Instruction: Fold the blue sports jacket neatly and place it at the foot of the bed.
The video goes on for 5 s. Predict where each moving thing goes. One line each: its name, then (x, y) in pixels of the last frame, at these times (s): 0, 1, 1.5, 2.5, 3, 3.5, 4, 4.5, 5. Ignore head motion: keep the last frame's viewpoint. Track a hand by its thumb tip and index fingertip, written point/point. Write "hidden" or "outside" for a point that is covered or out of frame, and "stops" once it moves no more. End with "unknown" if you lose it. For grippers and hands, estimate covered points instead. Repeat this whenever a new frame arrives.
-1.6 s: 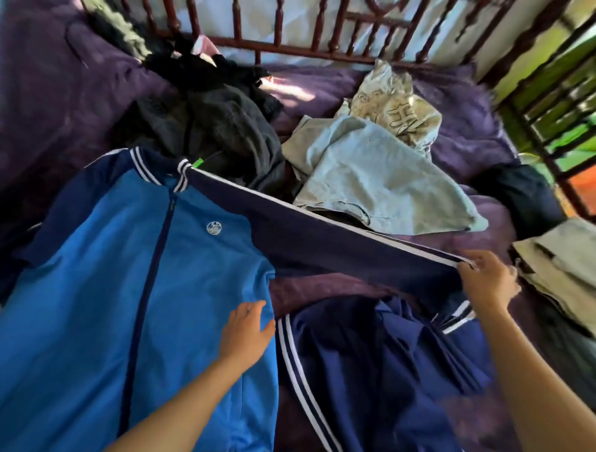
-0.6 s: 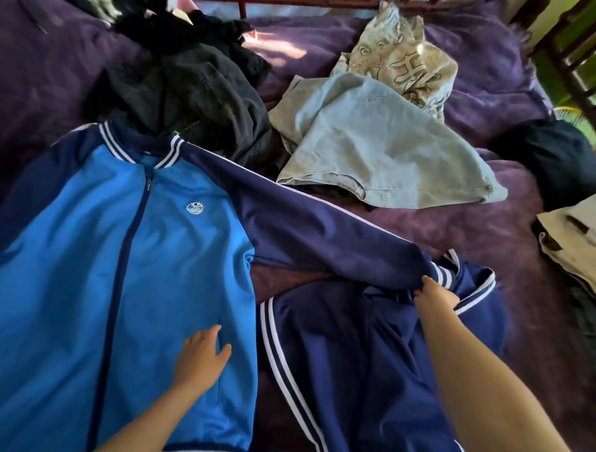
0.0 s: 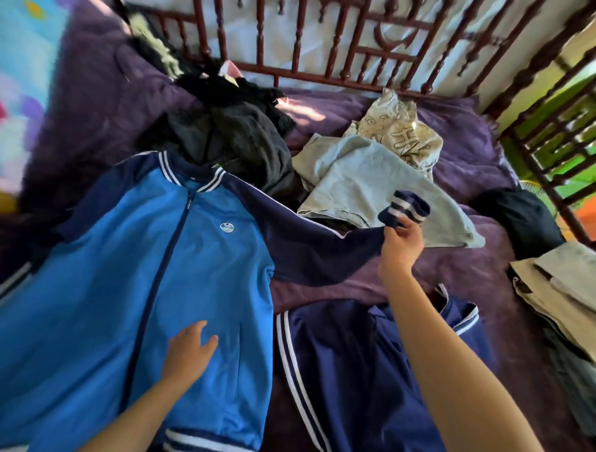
blue zip-up sports jacket: (163, 298) (112, 300) (137, 302) (114, 299) (94, 294) outside outside (88, 317) (140, 310)
left hand: (212, 338)/(201, 325) (66, 287)/(60, 275) (70, 322)/(66, 315) outside outside outside outside (43, 312)/(22, 336) (75, 314)/(73, 315)
right hand: (387, 230)/(391, 219) (190, 265)/(207, 256) (200, 305)/(209, 281) (69, 329)/(79, 296) (48, 327)/(60, 295) outside outside (229, 331)/(216, 342) (220, 334)/(248, 325)

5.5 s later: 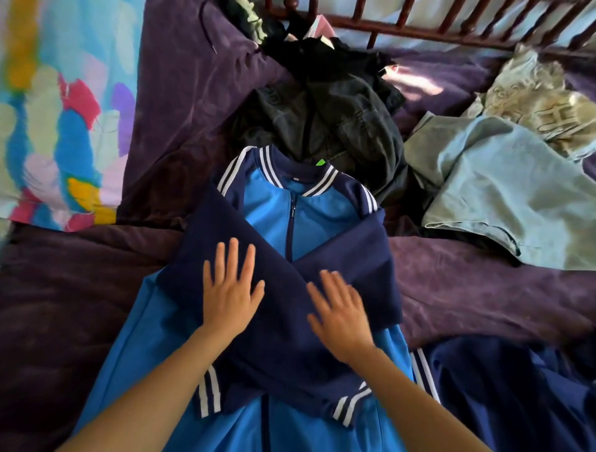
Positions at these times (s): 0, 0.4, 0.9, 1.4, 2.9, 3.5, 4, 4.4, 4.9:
blue zip-up sports jacket: (279, 326) (284, 297) (288, 272) (275, 282) (271, 312) (270, 339) outside outside (246, 446)
left hand: (260, 280)/(247, 249) (257, 262)/(249, 249) (243, 177)/(220, 149) (203, 192)/(196, 185) (221, 248)/(196, 223) (199, 254)/(201, 237) (107, 450)/(110, 445) outside outside/(249, 436)
right hand: (311, 314)/(312, 289) (324, 274)/(326, 264) (347, 201)/(363, 170) (393, 228)/(391, 220) (358, 256)/(373, 236) (384, 277)/(387, 263) outside outside (345, 443)/(365, 396)

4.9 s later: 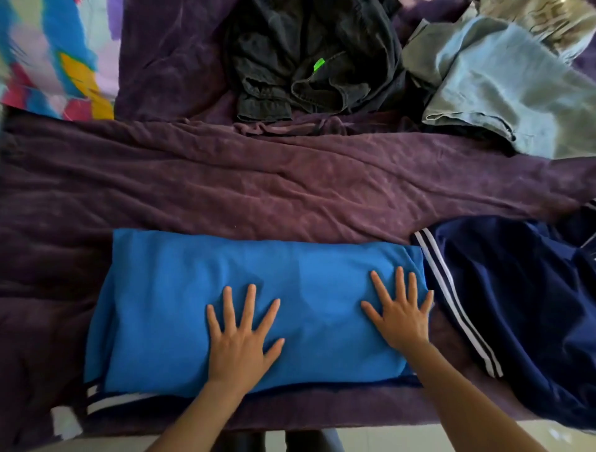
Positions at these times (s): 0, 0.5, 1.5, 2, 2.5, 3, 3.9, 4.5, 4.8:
blue zip-up sports jacket: (270, 312) (260, 314) (229, 306) (192, 308) (202, 310) (187, 289) (196, 288) (190, 272) (215, 245)
left hand: (279, 341)/(271, 304) (287, 324)/(267, 308) (262, 416)/(252, 383) outside/(57, 326) (113, 297)/(98, 276) (183, 360)/(173, 310) (174, 420)/(169, 321) (98, 390)/(151, 318) (97, 338)/(165, 273)
right hand: (363, 297)/(377, 270) (400, 335)/(436, 320) (247, 333)/(273, 247) (74, 403)/(70, 340) outside/(111, 394) (161, 392)/(177, 329) (239, 387)/(198, 319) (260, 353)/(213, 312) (299, 342)/(248, 279)

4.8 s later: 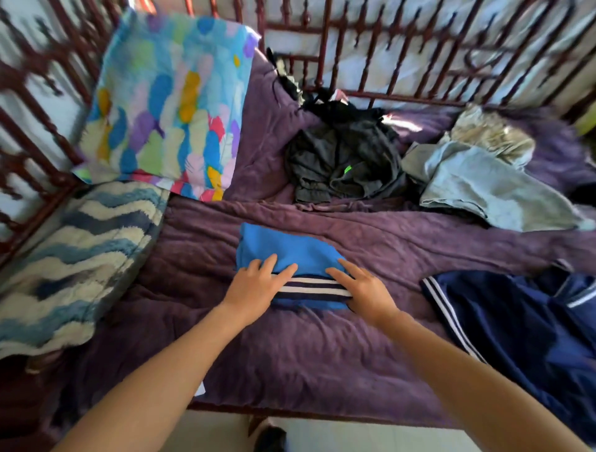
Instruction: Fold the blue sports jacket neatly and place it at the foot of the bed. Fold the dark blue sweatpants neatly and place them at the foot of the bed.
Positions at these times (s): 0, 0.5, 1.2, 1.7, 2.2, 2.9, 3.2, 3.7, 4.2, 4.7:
blue zip-up sports jacket: (296, 267) (505, 279) outside outside outside outside stops
left hand: (245, 305)/(285, 270) (516, 275)/(561, 271) outside outside outside outside outside outside outside/(585, 269) (578, 345)/(552, 307)
right hand: (353, 321)/(326, 277) outside outside outside outside outside outside outside outside outside

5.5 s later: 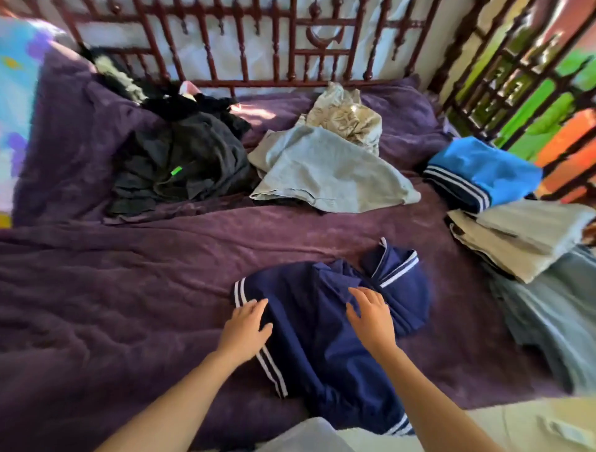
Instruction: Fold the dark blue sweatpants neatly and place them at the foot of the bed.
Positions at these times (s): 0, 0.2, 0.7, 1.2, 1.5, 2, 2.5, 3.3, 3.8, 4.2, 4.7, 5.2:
dark blue sweatpants with white stripes: (331, 331) (331, 331) (331, 331) (320, 333) (327, 315) (275, 253) (205, 275) (212, 266) (246, 258) (271, 268) (285, 257) (296, 253)
left hand: (271, 318)/(265, 290) (301, 340)/(301, 315) (301, 403)/(306, 365) (297, 417)/(298, 403) (304, 300)/(299, 297) (122, 131)/(120, 116) (7, 136)/(12, 119) (10, 146)/(17, 134) (115, 143)/(123, 136) (216, 254)/(229, 254) (253, 252)/(273, 230) (257, 257)/(277, 250)
right hand: (347, 314)/(348, 303) (368, 356)/(380, 336) (352, 417)/(380, 376) (371, 447)/(373, 426) (375, 309)/(375, 310) (249, 148)/(250, 153) (137, 277)/(169, 244) (191, 210)/(198, 193) (283, 138)/(274, 138) (267, 84)/(254, 87) (306, 9)/(310, 10) (352, 12)/(349, 19)

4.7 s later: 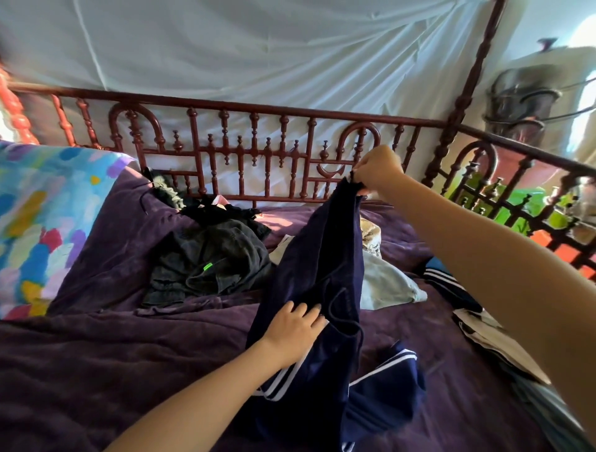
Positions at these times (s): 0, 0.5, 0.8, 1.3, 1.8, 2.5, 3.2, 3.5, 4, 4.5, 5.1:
dark blue sweatpants with white stripes: (317, 349) (327, 344) (325, 345) (264, 337) (157, 311) (155, 399) (155, 399) (158, 403) (203, 363) (183, 380) (214, 369)
left hand: (306, 338)/(322, 318) (307, 344)/(323, 337) (240, 334)/(244, 321) (123, 297)/(120, 292) outside (104, 374)/(97, 361) (238, 374)/(244, 355) (245, 362)/(248, 364) (235, 276)/(238, 276) (233, 368)/(232, 345) (265, 416)/(265, 385)
right hand: (359, 173)/(358, 173) (384, 175)/(380, 177) (400, 197)/(397, 200) (313, 196)/(306, 197) (88, 175)/(82, 161) (219, 360)/(225, 355) (311, 397)/(310, 370) (308, 427)/(306, 410) (316, 277)/(319, 275) (329, 356)/(355, 355) (360, 313)/(363, 303)

